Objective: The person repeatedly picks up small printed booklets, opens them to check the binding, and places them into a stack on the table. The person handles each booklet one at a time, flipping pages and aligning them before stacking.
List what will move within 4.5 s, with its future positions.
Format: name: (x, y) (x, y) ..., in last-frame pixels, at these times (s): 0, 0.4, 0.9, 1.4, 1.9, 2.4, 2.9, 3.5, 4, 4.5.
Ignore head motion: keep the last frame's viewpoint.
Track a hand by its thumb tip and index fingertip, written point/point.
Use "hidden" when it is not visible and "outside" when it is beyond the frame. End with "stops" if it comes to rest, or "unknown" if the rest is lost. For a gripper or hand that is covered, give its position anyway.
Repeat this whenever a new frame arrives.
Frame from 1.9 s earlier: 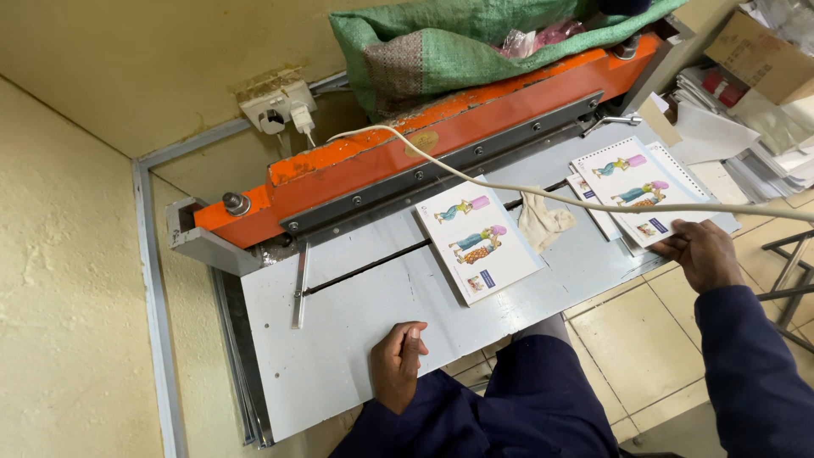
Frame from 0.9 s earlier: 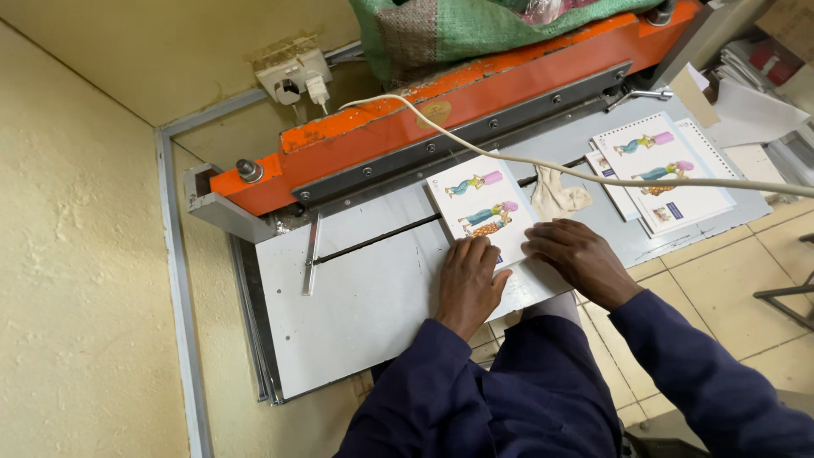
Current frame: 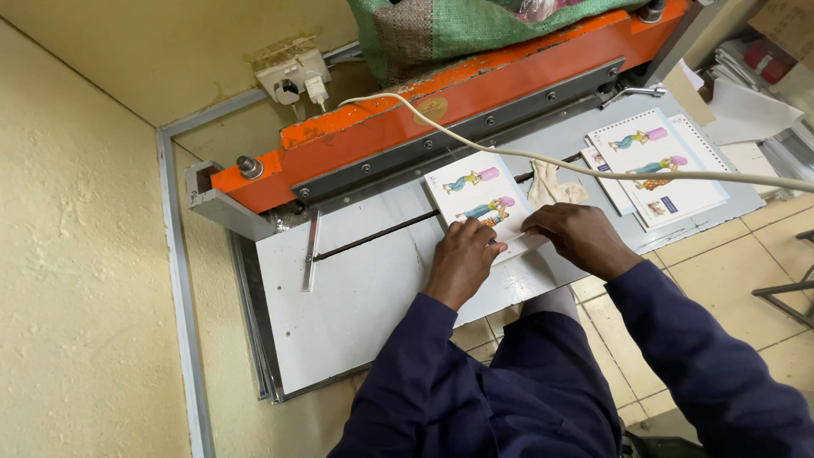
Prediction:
white booklet with cartoon figures: (483, 210) (481, 207) (481, 208) (480, 206) (486, 205) (394, 312) (407, 315) (403, 302) (368, 250) (366, 237)
left hand: (504, 244)/(491, 239) (497, 237)/(486, 234) (499, 240)/(487, 236) (493, 236)/(487, 232) (493, 255)/(490, 244) (367, 313)/(370, 293) (374, 324)/(369, 311) (385, 317)/(379, 315) (371, 259)/(358, 253) (345, 282)/(341, 275)
right hand: (535, 229)/(532, 233) (540, 235)/(539, 235) (528, 241)/(524, 241) (547, 216)/(548, 213) (523, 222)/(515, 205) (430, 322)/(428, 304) (420, 310)/(421, 304) (420, 314)/(420, 304) (415, 276)/(408, 267) (408, 259)/(403, 255)

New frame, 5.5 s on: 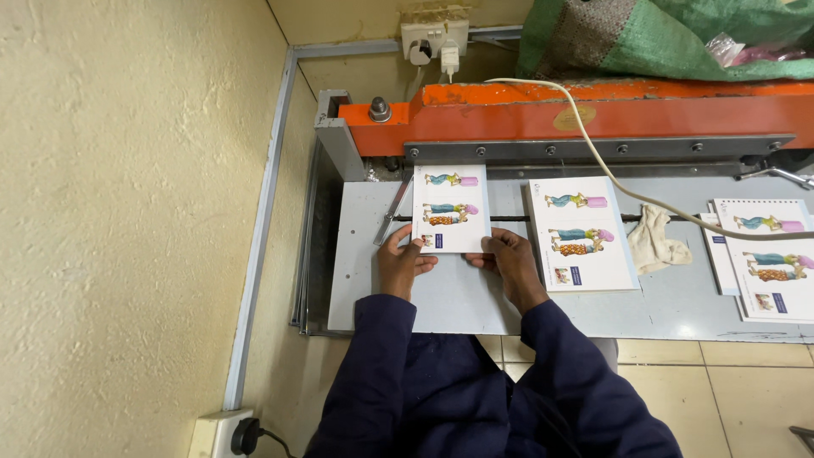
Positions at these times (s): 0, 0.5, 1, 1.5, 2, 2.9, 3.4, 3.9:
white booklet with cartoon figures: (452, 207) (450, 208) (451, 209) (462, 236) (566, 261) (783, 244) (782, 251) (782, 251)
left hand: (417, 241)/(408, 226) (416, 241)/(408, 226) (416, 241)/(408, 225) (431, 280)/(421, 261) (487, 301)/(493, 270) (463, 277)/(473, 272) (469, 277)/(477, 272) (593, 299)/(590, 274)
right hand: (484, 241)/(479, 234) (482, 240)/(476, 233) (482, 240)/(476, 233) (501, 279)/(491, 262) (599, 313)/(589, 292) (771, 283)/(775, 285) (746, 285)/(753, 287) (610, 291)/(608, 283)

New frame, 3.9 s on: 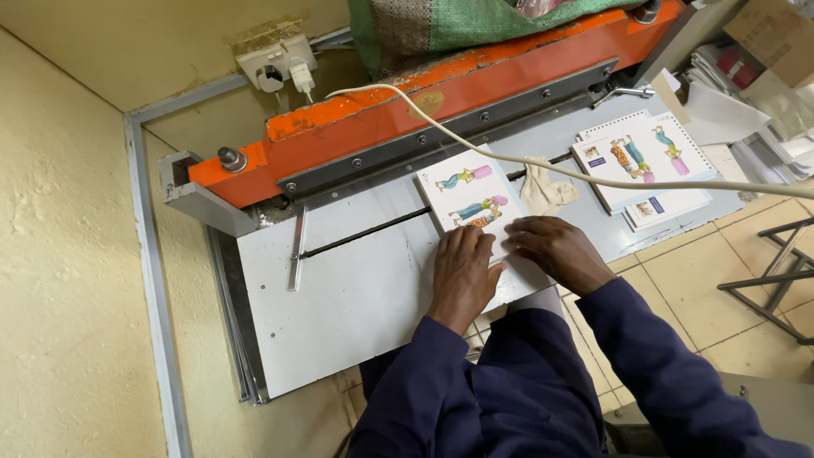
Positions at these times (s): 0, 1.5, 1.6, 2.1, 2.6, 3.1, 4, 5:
white booklet with cartoon figures: (476, 207) (477, 204) (477, 204) (478, 202) (478, 212) (385, 318) (387, 314) (361, 249)
left hand: (502, 265)/(491, 243) (493, 250)/(481, 236) (490, 245)/(481, 235) (480, 233)/(476, 230) (449, 248)/(450, 235) (353, 319)/(356, 298) (359, 321)/(359, 321) (346, 249)/(341, 247)
right hand: (513, 252)/(511, 244) (515, 241)/(514, 239) (512, 235)/(515, 234) (530, 206)/(531, 204) (526, 227)/(510, 220) (423, 309)/(416, 305) (407, 306)/(403, 302) (402, 269)/(396, 262)

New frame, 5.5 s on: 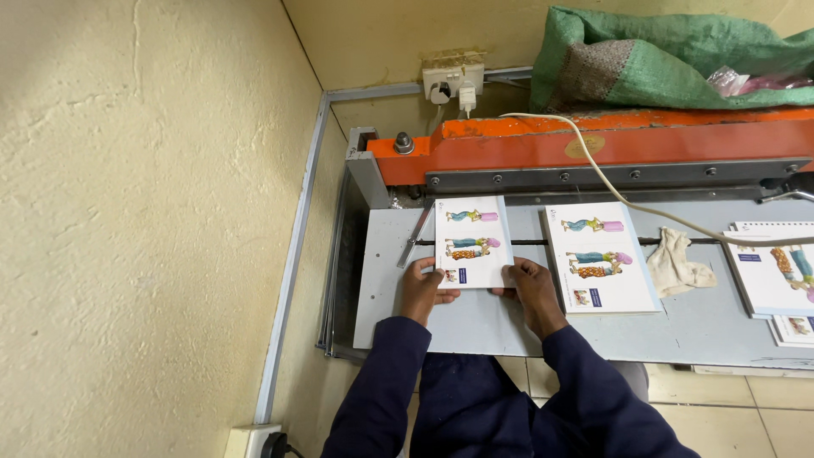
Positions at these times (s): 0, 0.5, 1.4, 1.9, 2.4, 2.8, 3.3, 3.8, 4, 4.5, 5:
white booklet with cartoon figures: (473, 242) (471, 231) (472, 232) (470, 231) (473, 239) (492, 289) (681, 279) outside outside (806, 271) (806, 271)
left hand: (441, 272)/(433, 260) (436, 258)/(430, 246) (437, 257)/(430, 245) (435, 258)/(429, 244) (441, 266)/(431, 252) (467, 317)/(463, 299) (533, 308)/(537, 302) (486, 288)/(492, 288) (486, 289)/(492, 288) (557, 303)/(566, 292) (601, 310)/(589, 294)
right hand: (505, 268)/(501, 264) (501, 254)/(497, 252) (501, 253)/(496, 253) (498, 255)/(494, 255) (508, 265)/(506, 256) (539, 326)/(539, 309) (732, 330)/(731, 321) outside outside (771, 320)/(769, 310) (684, 319)/(689, 305)

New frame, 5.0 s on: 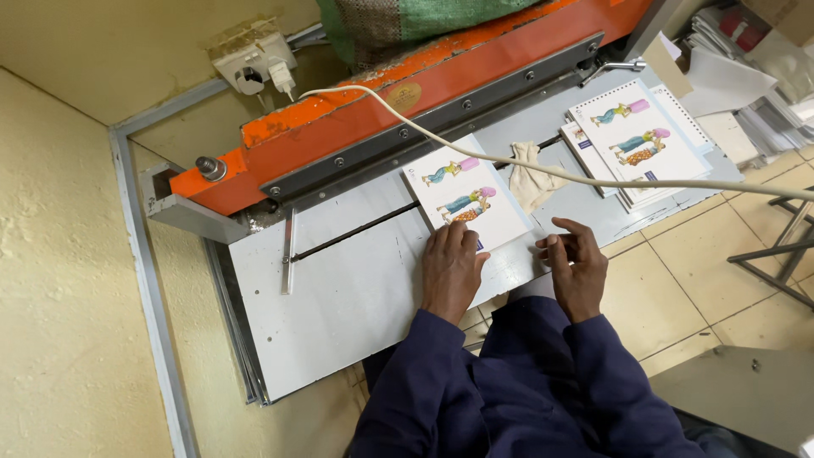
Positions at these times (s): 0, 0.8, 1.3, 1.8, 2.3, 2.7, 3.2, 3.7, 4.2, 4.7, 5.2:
white booklet with cartoon figures: (466, 197) (459, 192) (457, 191) (410, 296) (377, 318) (385, 303) (393, 304) (371, 311) (391, 293) (385, 295) (393, 300)
left hand: (488, 254)/(472, 244) (459, 229)/(459, 226) (452, 236)/(454, 234) (368, 286)/(366, 263) (344, 330)/(344, 323) (346, 324)/(348, 321) (355, 322)/(356, 322) (377, 322)/(363, 304) (289, 378)/(277, 367) (321, 335)/(335, 319) (359, 326)/(355, 323)
right hand: (553, 236)/(554, 221) (510, 246)/(508, 229) (527, 185)/(491, 203) (426, 309)/(412, 287) (385, 317)/(378, 310) (392, 308)/(394, 299) (397, 310)/(400, 298) (381, 317)/(373, 309) (394, 287)/(371, 299) (402, 301)/(419, 303) (393, 313)/(396, 308)

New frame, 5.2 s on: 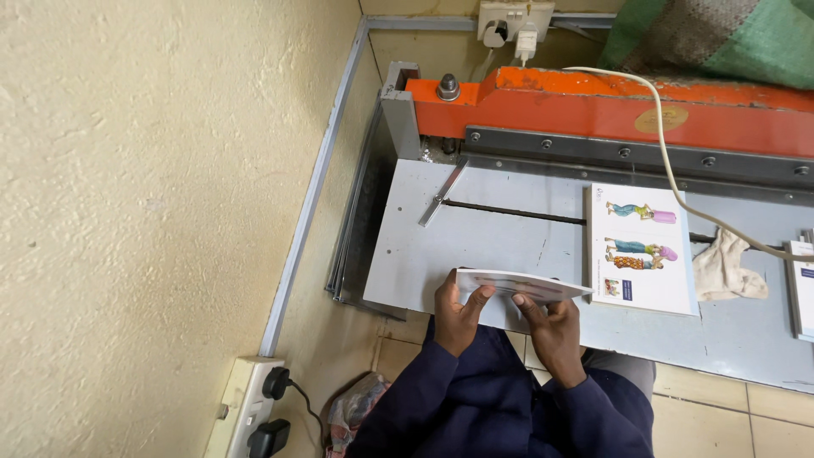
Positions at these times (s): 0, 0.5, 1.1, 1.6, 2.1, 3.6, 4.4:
white booklet with cartoon figures: (520, 288) (520, 303) (519, 278) (512, 224) (510, 207) (509, 196) (528, 221)
left hand: (490, 289)/(485, 284) (497, 297)/(490, 290) (500, 280)/(492, 272) (508, 227)/(491, 215) (468, 233)/(465, 225) (466, 219)/(463, 206) (475, 250)/(474, 231)
right hand: (515, 298)/(519, 296) (520, 302)/(521, 299) (521, 293)/(527, 279) (547, 268)/(543, 258) (539, 242)/(534, 237) (537, 228)/(531, 226) (562, 261)/(551, 251)

